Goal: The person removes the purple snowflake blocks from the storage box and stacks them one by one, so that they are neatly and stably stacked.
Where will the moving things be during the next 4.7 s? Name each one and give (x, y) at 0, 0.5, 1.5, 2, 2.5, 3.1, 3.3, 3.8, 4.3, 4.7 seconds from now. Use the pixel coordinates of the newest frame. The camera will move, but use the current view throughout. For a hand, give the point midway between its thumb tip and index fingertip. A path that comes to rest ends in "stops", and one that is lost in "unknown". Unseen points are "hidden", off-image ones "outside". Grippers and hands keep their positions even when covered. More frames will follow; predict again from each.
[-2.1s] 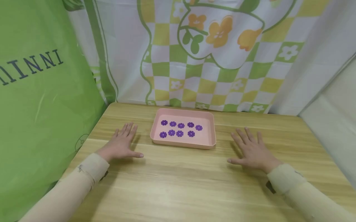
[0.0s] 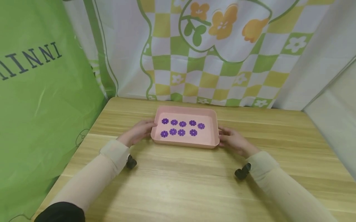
pink plastic tray: (185, 126) (185, 133) (185, 141) stops
purple snowflake block: (201, 126) (201, 132) (202, 139) (202, 139) (202, 139) (202, 139) (202, 139) (201, 139) (201, 139) (203, 133)
purple snowflake block: (194, 133) (193, 140) (193, 147) stops
purple snowflake block: (193, 123) (193, 129) (192, 136) stops
purple snowflake block: (182, 124) (182, 130) (182, 137) stops
left hand: (159, 123) (157, 130) (160, 140) unknown
right hand: (219, 131) (220, 136) (221, 145) (221, 143) (213, 130) (206, 134) (205, 136) (203, 139) (204, 138) (207, 131)

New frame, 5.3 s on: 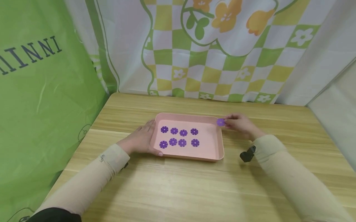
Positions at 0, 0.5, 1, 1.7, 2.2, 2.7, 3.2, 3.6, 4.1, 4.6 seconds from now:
purple snowflake block: (221, 122) (238, 127) (245, 132) (243, 137) stops
right hand: (225, 121) (241, 127) (248, 131) (247, 136) (247, 137) (246, 136) (225, 125) (206, 132) (197, 141) (198, 143)

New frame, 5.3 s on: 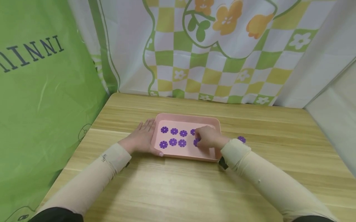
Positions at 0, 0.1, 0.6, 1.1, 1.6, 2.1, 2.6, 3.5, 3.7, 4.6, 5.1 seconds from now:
purple snowflake block: (196, 142) (197, 142) (201, 139) (207, 135) (214, 129) (228, 127) (240, 133) (242, 138) stops
right hand: (200, 142) (201, 141) (205, 135) (211, 132) (218, 128) (232, 125) (245, 130) (247, 136) (247, 136) (241, 137) (244, 136)

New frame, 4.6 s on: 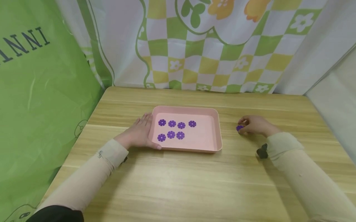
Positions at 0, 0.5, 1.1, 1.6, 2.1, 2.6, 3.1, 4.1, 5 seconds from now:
purple snowflake block: (192, 124) (192, 124) (192, 124) (192, 124) (192, 124) (192, 124) (192, 124) (199, 120) (221, 115)
right hand: (240, 128) (243, 127) (237, 115) (212, 112) (198, 116) (194, 122) (194, 125) (204, 118) (226, 113)

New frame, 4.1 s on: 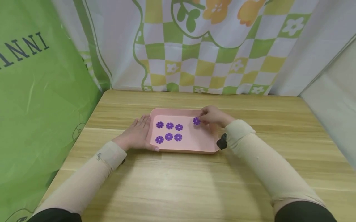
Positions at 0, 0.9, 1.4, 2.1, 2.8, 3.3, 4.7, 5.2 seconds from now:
purple snowflake block: (196, 121) (217, 116) (230, 120) (238, 127) stops
right hand: (201, 120) (222, 114) (234, 118) (242, 124) (243, 126) (242, 127) (237, 129) (237, 125)

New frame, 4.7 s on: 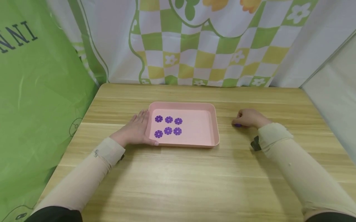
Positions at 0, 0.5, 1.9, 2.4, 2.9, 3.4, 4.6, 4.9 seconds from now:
purple snowflake block: (179, 121) (179, 121) (179, 121) (179, 121) (179, 121) (178, 122) (181, 120) (187, 115)
right hand: (237, 123) (237, 119) (225, 104) (202, 107) (188, 115) (180, 122) (186, 117) (191, 113)

